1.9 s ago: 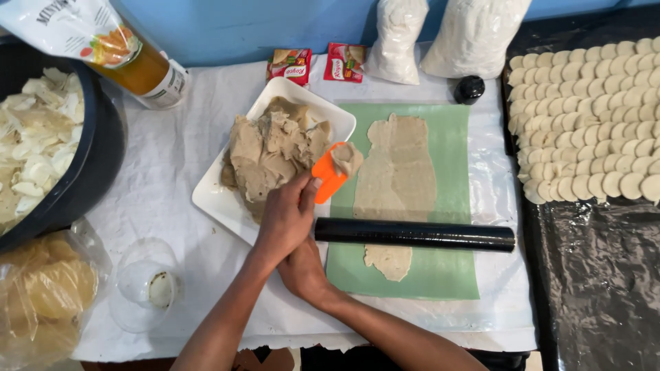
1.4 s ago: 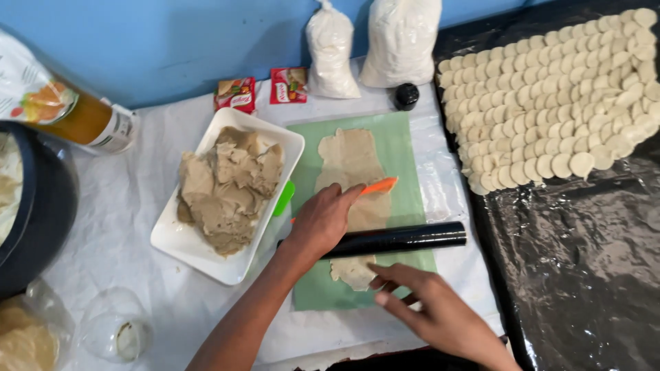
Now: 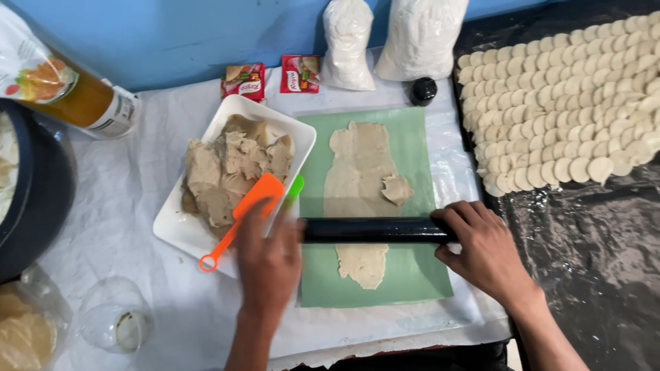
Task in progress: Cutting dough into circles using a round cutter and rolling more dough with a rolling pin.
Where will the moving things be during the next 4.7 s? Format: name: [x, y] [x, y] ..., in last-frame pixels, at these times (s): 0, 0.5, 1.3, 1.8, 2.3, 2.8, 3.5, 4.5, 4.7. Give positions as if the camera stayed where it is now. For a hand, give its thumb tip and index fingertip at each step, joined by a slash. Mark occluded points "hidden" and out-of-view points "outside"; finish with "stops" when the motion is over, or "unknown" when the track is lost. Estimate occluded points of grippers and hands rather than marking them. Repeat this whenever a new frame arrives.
black rolling pin: [382, 230] [375, 196] [389, 203] [380, 222] [374, 187] [373, 162] [384, 179] [382, 184] [381, 191]
left hand: [298, 224]/[289, 198] [375, 213]/[367, 182] [373, 238]/[369, 197] [373, 235]/[370, 208] [377, 198]/[367, 165] [385, 149]/[362, 131] [378, 176]/[358, 137] [371, 163]/[350, 138] [369, 168]/[350, 137]
right hand: [441, 252]/[438, 215] [423, 211]/[425, 182] [427, 215]/[438, 177] [439, 241]/[439, 207] [410, 178]/[414, 146] [423, 102]/[437, 107] [416, 132]/[435, 123] [412, 163]/[431, 125] [409, 163]/[436, 122]

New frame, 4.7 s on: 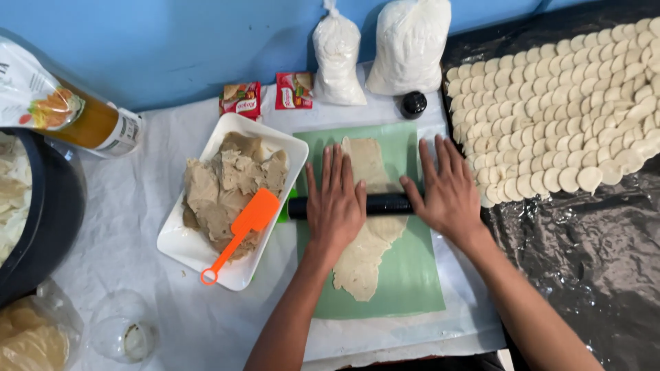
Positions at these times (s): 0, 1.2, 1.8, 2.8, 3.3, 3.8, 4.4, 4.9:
black rolling pin: [376, 204] [377, 243] [378, 240] [380, 251] [380, 252] [371, 209] [356, 209] [358, 211]
white tray of dough: [233, 200] [233, 200] [233, 200] [233, 200] [233, 200] [233, 200] [226, 198] [212, 205]
left hand: [364, 182]/[344, 152] [366, 224]/[340, 190] [368, 252]/[356, 223] [367, 278]/[355, 243] [363, 268]/[360, 243] [353, 215]/[334, 189] [288, 171]/[285, 174] [268, 164]/[272, 169]
right hand: [403, 177]/[428, 136] [410, 218]/[428, 180] [412, 218]/[434, 182] [424, 258]/[439, 219] [435, 266]/[436, 226] [401, 210]/[406, 178] [397, 209]/[397, 179] [397, 209]/[397, 181]

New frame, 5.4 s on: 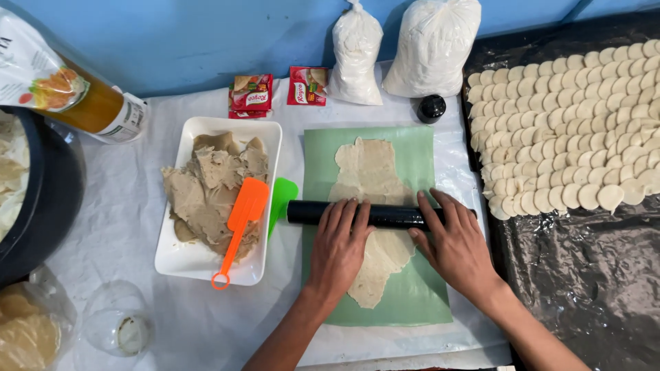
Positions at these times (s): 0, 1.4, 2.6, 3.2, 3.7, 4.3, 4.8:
black rolling pin: [382, 215] [374, 233] [378, 244] [390, 292] [384, 280] [373, 274] [372, 278]
left hand: [370, 230]/[365, 201] [378, 245]/[364, 210] [354, 231]/[330, 199] [350, 319]/[352, 290] [356, 307]/[347, 277] [353, 270]/[323, 238] [362, 305]/[344, 275]
right hand: [412, 233]/[423, 194] [405, 229]/[414, 191] [415, 224]/[425, 185] [431, 328]/[440, 285] [405, 331]/[409, 314] [377, 240]/[373, 202] [385, 247]/[389, 207]

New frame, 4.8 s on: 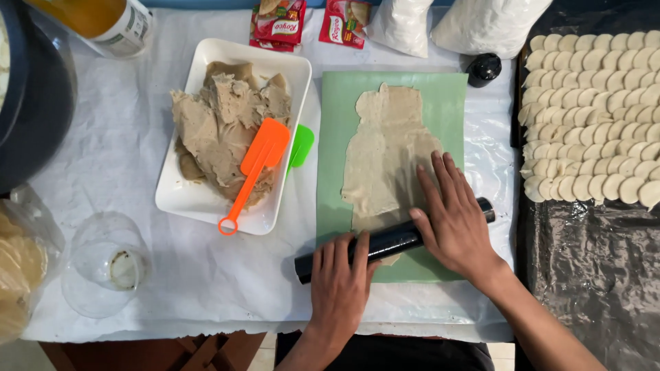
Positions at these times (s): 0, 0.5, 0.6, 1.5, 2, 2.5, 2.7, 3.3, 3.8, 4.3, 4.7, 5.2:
black rolling pin: [394, 239] [381, 235] [374, 231] [349, 192] [362, 200] [342, 181] [344, 172] [398, 154] [399, 196] [398, 190] [398, 221] [409, 228]
left hand: [378, 264]/[364, 232] [373, 264]/[352, 237] [364, 257]/[340, 226] [336, 243]/[308, 213] [334, 240]/[322, 221] [325, 230]/[297, 207] [323, 226]/[293, 200] [369, 162]/[351, 130] [360, 231]/[346, 189] [359, 143]/[336, 108] [364, 228]/[346, 188] [358, 257]/[352, 235]
right hand: [413, 209]/[424, 166] [389, 226]/[385, 185] [376, 211]/[368, 171] [400, 147]/[383, 124] [350, 178]/[343, 142] [305, 105]/[314, 68] [379, 81]/[358, 78] [436, 118]/[444, 107] [440, 206]/[457, 165] [436, 153]/[456, 112] [437, 231]/[460, 189] [437, 287]/[425, 262]

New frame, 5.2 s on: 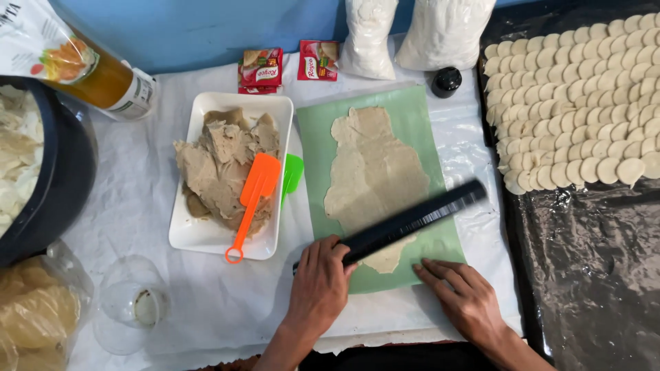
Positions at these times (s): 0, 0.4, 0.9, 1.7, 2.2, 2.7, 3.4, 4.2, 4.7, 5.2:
orange spatula: [256, 197] [256, 197] [256, 193] [254, 170] [259, 170] [264, 173] [316, 208] [419, 215] [396, 227] [424, 239]
black rolling pin: [391, 231] [330, 177] [311, 175] stops
small lump of dough: hidden hidden hidden hidden hidden hidden [341, 175] [456, 229] [461, 221] [457, 220]
left hand: [354, 267]/[344, 246] [332, 225]/[312, 214] [254, 216]/[247, 210] [255, 183]/[251, 185] [262, 167]/[267, 186] [261, 167]/[262, 190] [311, 210]/[314, 243] [412, 227]/[403, 228] [388, 240]/[380, 238] [418, 239]/[409, 238]
right hand: [436, 288]/[419, 265] [458, 302]/[434, 275] [371, 261]/[372, 232] [279, 193]/[284, 159] [280, 192]/[291, 144] [279, 191]/[288, 157] [363, 287]/[365, 256] [443, 296]/[442, 285] [470, 232]/[463, 210] [458, 277]/[472, 246]

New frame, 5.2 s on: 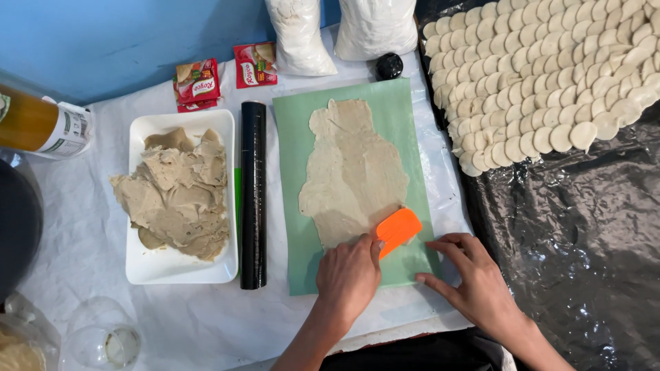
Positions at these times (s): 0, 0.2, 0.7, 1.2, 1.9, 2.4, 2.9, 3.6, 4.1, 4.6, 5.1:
orange spatula: [382, 243] [382, 246] [287, 149] [266, 142] stops
black rolling pin: [254, 195] [254, 195] [254, 195] [255, 213] [354, 242] [350, 251] [345, 260] [348, 210] [346, 187] [354, 244] [357, 207]
green mat with flattened dough: [355, 187] [355, 187] [358, 188] [353, 190] [333, 190] stops
small lump of dough: [402, 226] [397, 228] [382, 234] [382, 234] [382, 234] [382, 234] [382, 234] hidden hidden hidden hidden
left hand: [378, 242]/[372, 241] [377, 240]/[365, 259] [293, 166]/[285, 147] [275, 241]/[232, 222] [331, 265]/[345, 228] [336, 283]/[347, 248] [360, 275]/[353, 245] [366, 190]/[340, 150] [367, 205]/[351, 172] [367, 260]/[362, 227] [372, 181]/[350, 141]
right hand: [422, 275]/[432, 241] [416, 286]/[427, 247] [416, 290]/[413, 248] [423, 269]/[431, 227] [420, 219]/[424, 196] [410, 260]/[424, 215] [424, 268]/[417, 229] [392, 181]/[408, 142] [404, 105]/[416, 115] [402, 241]/[412, 216] [396, 169]/[409, 133]

